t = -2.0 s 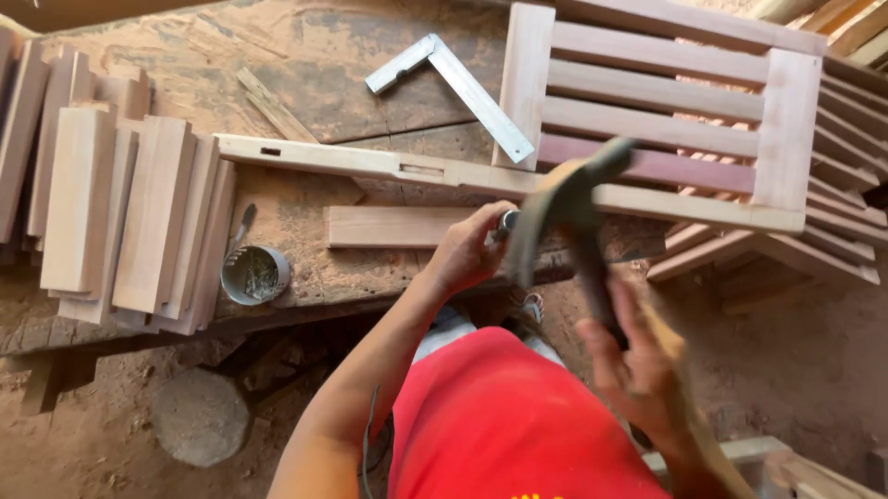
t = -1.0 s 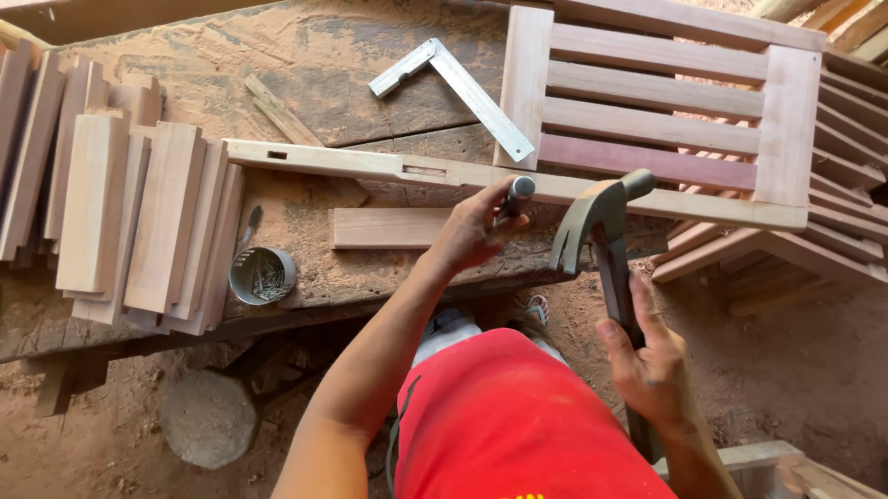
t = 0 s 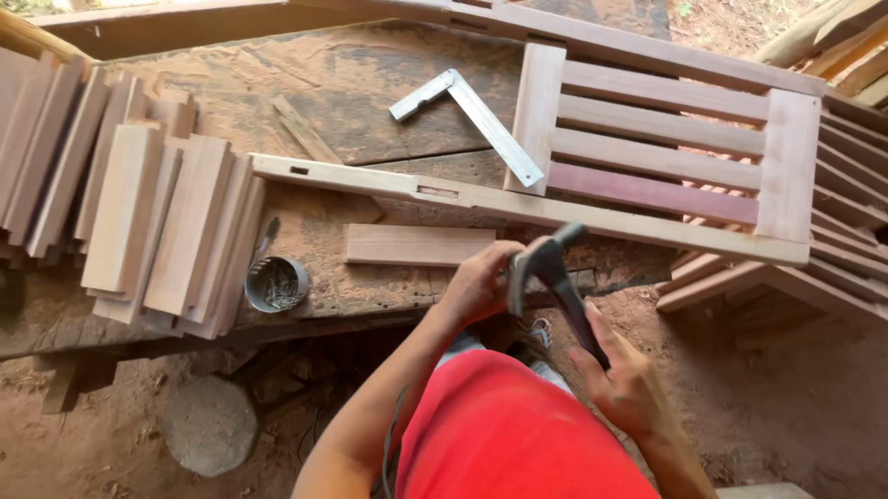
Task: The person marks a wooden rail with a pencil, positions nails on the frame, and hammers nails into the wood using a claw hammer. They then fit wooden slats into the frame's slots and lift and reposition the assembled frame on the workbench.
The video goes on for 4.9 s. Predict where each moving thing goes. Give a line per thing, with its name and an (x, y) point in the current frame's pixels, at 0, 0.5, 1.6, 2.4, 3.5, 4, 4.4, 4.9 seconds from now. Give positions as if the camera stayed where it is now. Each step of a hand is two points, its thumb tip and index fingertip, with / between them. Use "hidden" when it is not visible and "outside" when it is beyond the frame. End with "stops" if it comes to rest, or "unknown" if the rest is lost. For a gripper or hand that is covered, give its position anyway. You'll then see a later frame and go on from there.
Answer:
claw hammer with dark handle: (572, 305) (643, 360) (265, 137) (121, 269) (111, 234) stops
flat steel chisel blade with black handle: (511, 268) (466, 220) (301, 382) (298, 379) (537, 326) (511, 310) (544, 315) (524, 307)
short wooden rail with tenon ends: (420, 245) (420, 245) hidden hidden (394, 263) (399, 285) stops
left hand: (517, 281)/(523, 251) (482, 224)/(468, 203) (315, 385)/(299, 383) (314, 380)/(292, 381) (416, 281)/(415, 242) (424, 301)/(425, 255) (439, 292)/(424, 254) (419, 293)/(429, 252)
right hand: (578, 356)/(590, 310) (634, 395)/(658, 358) (304, 168)/(301, 142) (179, 323)/(176, 298) (544, 362)/(549, 350) (526, 344)/(529, 310) (561, 353)/(558, 327) (540, 345)/(541, 312)

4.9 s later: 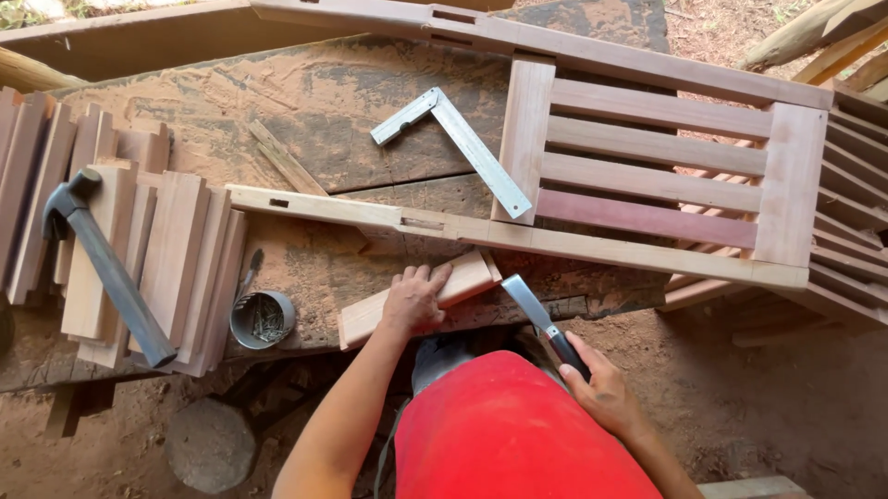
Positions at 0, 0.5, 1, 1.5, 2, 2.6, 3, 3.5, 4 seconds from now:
flat steel chisel blade with black handle: (548, 328) (543, 322) (546, 317) (549, 312) (529, 307) (524, 300) (524, 307) (535, 325) (535, 327)
left hand: (436, 307)/(447, 264) (437, 305)/(447, 264) (437, 303)/(448, 264) (436, 305)/(448, 265) (435, 305)/(446, 263) (435, 302)/(442, 259) (433, 303)/(441, 259) (443, 320)/(453, 278) (448, 323)/(458, 281)
right hand: (566, 371)/(567, 333) (562, 363)/(561, 330) (570, 354)/(565, 322) (573, 349)/(566, 316) (540, 346)/(541, 312) (531, 349)/(534, 308) (528, 337)/(529, 299) (542, 365)/(544, 329) (540, 367)/(542, 330)

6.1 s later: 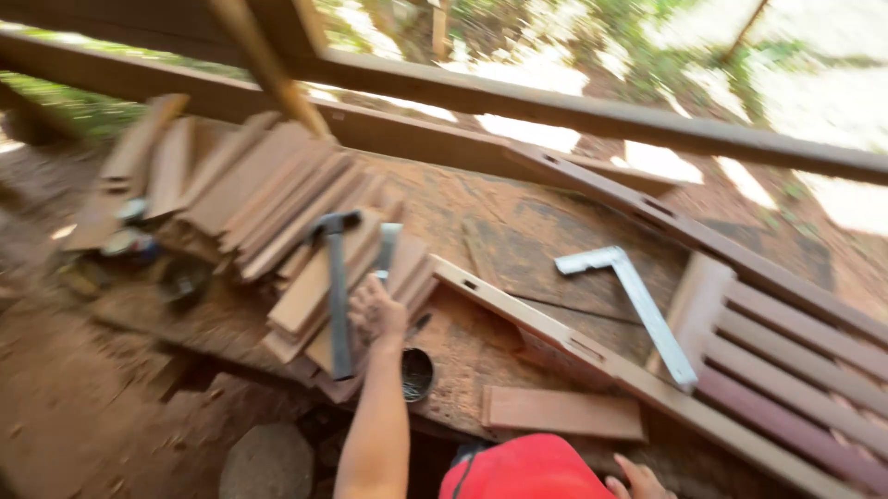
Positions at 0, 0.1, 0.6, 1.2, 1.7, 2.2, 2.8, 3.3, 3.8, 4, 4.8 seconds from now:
flat steel chisel blade with black handle: (383, 272) (382, 271) (374, 262) (365, 273) stops
short wooden rail with tenon ends: (562, 413) (562, 413) (562, 413) (531, 404) (470, 361) (381, 392) (447, 293) (578, 240) (595, 279) (599, 282) (594, 288)
slatted wooden chair-back frame: (694, 319) (694, 319) (694, 319) (694, 319) (694, 319) (694, 319) (694, 319) (694, 319) (660, 327) (659, 330) (668, 322)
metal try square: (635, 294) (635, 294) (635, 294) (635, 294) (630, 285) (616, 283) (529, 381) (504, 332) stops
left hand: (387, 298)/(372, 277) (383, 295)/(368, 273) (406, 279)/(370, 262) (532, 422)/(529, 384) (491, 387)/(466, 354) (411, 417)/(356, 382) (476, 299)/(431, 295) (616, 262)/(572, 237) (617, 288)/(588, 263) (621, 293)/(587, 259) (617, 294)/(584, 266)
right hand: (616, 494)/(625, 469) outside/(637, 480) (642, 475)/(654, 459) (682, 436)/(689, 414) (643, 354)/(668, 328) (645, 355)/(653, 326) (556, 417)/(553, 386) (695, 419)/(704, 404) (661, 405)/(700, 386) (658, 409)/(697, 390) (677, 358)/(705, 344)

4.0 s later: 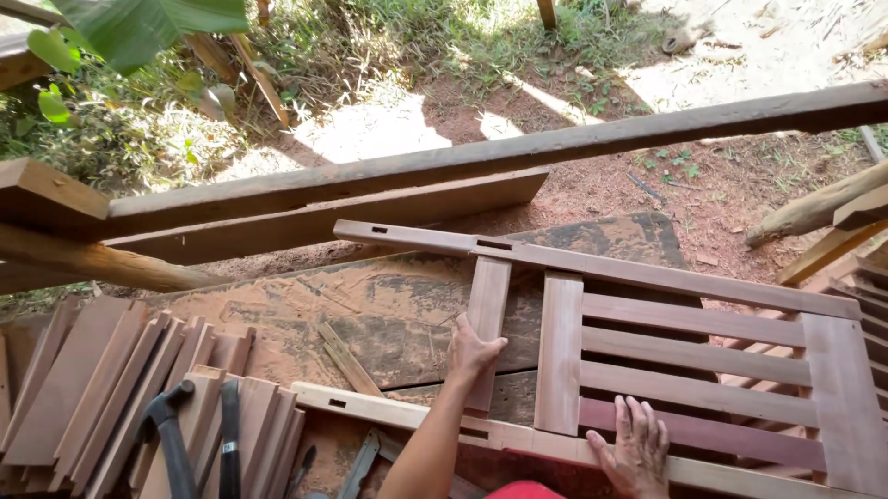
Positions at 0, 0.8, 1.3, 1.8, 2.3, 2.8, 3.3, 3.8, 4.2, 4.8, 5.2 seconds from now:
short wooden rail with tenon ends: (483, 334) (484, 340) (478, 348) (476, 353) (479, 355) (485, 361) (487, 360) (481, 355) (477, 350) (479, 351) (462, 349)
slatted wooden chair-back frame: (562, 355) (557, 353) (556, 354) (557, 373) (560, 370) (557, 378) (559, 379) (556, 380) (558, 377) (559, 380) (562, 385)
left hand: (502, 342)/(462, 316) (502, 342)/(466, 321) (494, 348)/(453, 319) (493, 352)/(453, 321) (488, 359)/(455, 325) (497, 356)/(457, 328) (501, 358)/(458, 328) (495, 355)/(459, 329) (493, 351)/(461, 326) (493, 351)/(462, 321) (478, 360)/(450, 324)
right hand: (591, 438)/(622, 400) (575, 390)/(598, 362) (501, 247)/(507, 249) (486, 290)/(512, 253) (487, 289)/(512, 254) (487, 289)/(511, 258) (489, 284)/(509, 258) (493, 288)/(506, 261) (496, 285)/(509, 261) (492, 299)/(508, 259) (496, 280)/(510, 264)

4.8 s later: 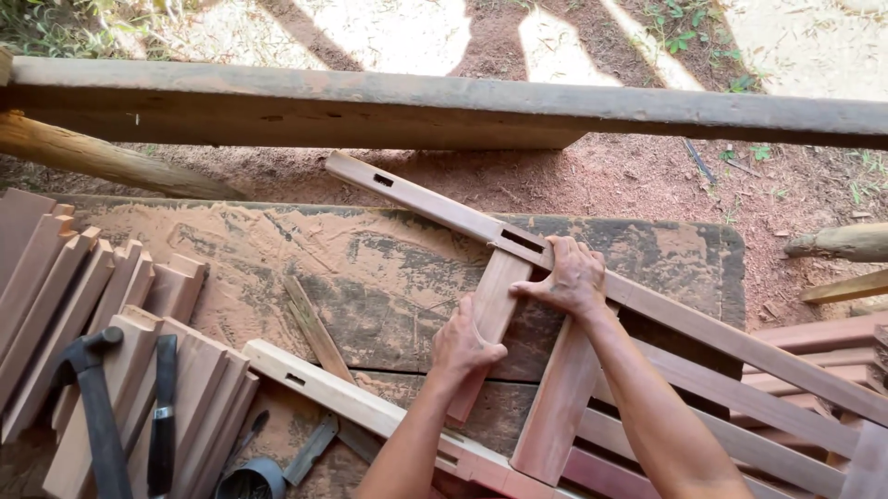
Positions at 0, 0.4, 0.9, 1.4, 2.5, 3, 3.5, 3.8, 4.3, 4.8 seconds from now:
short wooden rail with tenon ends: (483, 337) (466, 331) (431, 313) (437, 317) (443, 359) (460, 341) (474, 342) (477, 347) stops
left hand: (501, 348)/(472, 298) (482, 354)/(458, 299) (444, 345)/(438, 289) (453, 350)/(438, 298) (456, 379)/(436, 323) (476, 362)/(451, 309) (488, 357)/(458, 307) (493, 362)/(459, 313) (503, 363)/(468, 311) (501, 369)/(467, 319)
right hand: (514, 287)/(548, 241) (525, 262)/(546, 244) (538, 257)/(546, 246) (547, 256)/(550, 245) (548, 250)/(553, 242) (544, 253)/(550, 244) (551, 250)/(552, 244) (553, 251)/(551, 246) (547, 260)/(549, 252) (518, 297)/(543, 251)

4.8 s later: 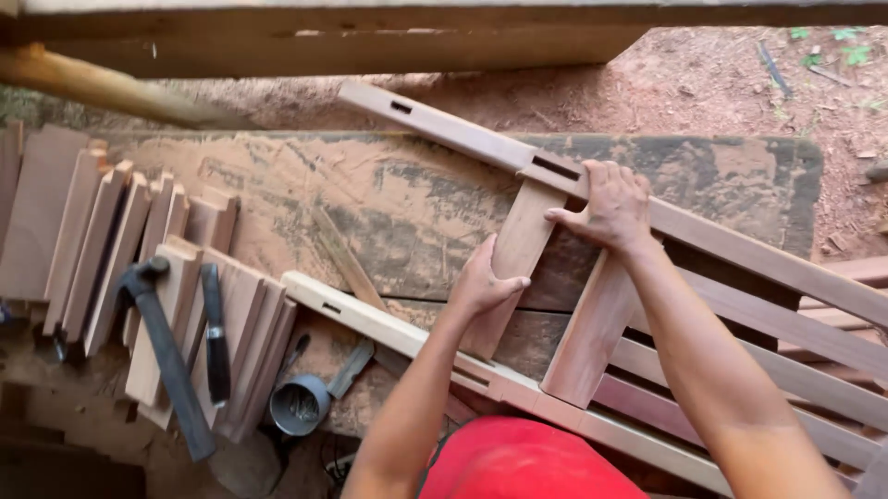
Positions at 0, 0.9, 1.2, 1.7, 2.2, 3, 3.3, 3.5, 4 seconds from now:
short wooden rail with tenon ends: (509, 269) (513, 275) (525, 269) (543, 268) (520, 274) (463, 358) (456, 374) (457, 377) (482, 323)
slatted wooden chair-back frame: (599, 322) (595, 319) (608, 318) (622, 329) (611, 354) (561, 420) (541, 440) (540, 441) (567, 404)
left hand: (527, 289)/(495, 238) (505, 309)/(482, 275) (437, 340)/(393, 342) (452, 321)/(444, 330) (428, 311)/(435, 316) (461, 311)/(467, 308) (429, 319)/(435, 309) (393, 302)/(384, 290) (458, 226)/(466, 221)
right hand: (552, 216)/(585, 166) (637, 233)/(659, 211) (634, 220)/(665, 203) (658, 216)/(683, 236) (640, 297)/(732, 273) outside outside outside (537, 453)/(638, 449)

